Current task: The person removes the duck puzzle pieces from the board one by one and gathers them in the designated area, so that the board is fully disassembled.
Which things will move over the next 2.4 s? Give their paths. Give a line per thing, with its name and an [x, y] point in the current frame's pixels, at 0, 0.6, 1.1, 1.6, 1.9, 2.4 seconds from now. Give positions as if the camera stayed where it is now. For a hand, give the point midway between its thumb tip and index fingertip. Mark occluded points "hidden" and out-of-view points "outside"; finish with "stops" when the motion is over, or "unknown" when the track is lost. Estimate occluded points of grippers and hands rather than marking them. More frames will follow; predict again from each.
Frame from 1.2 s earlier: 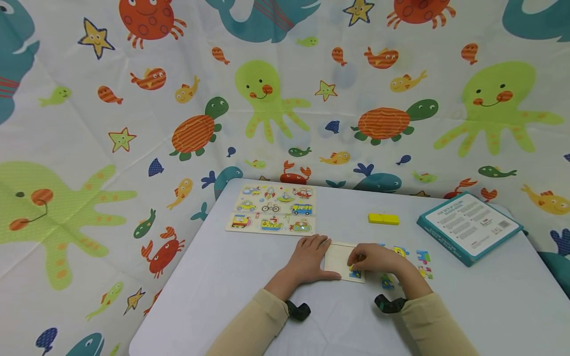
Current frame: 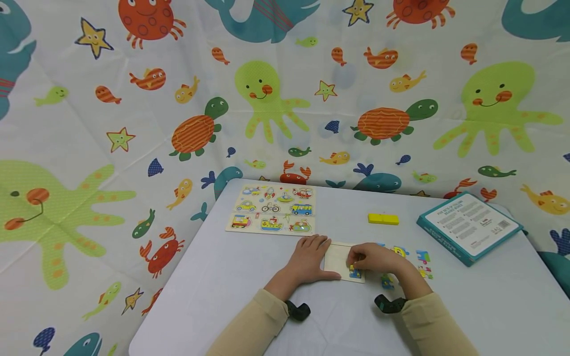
blue and yellow jigsaw piece: [354, 271] [372, 264] [395, 266] [420, 275] [428, 282] [431, 289]
right hand: [347, 267] [365, 259] [388, 260] [412, 269] [422, 276] [424, 283]

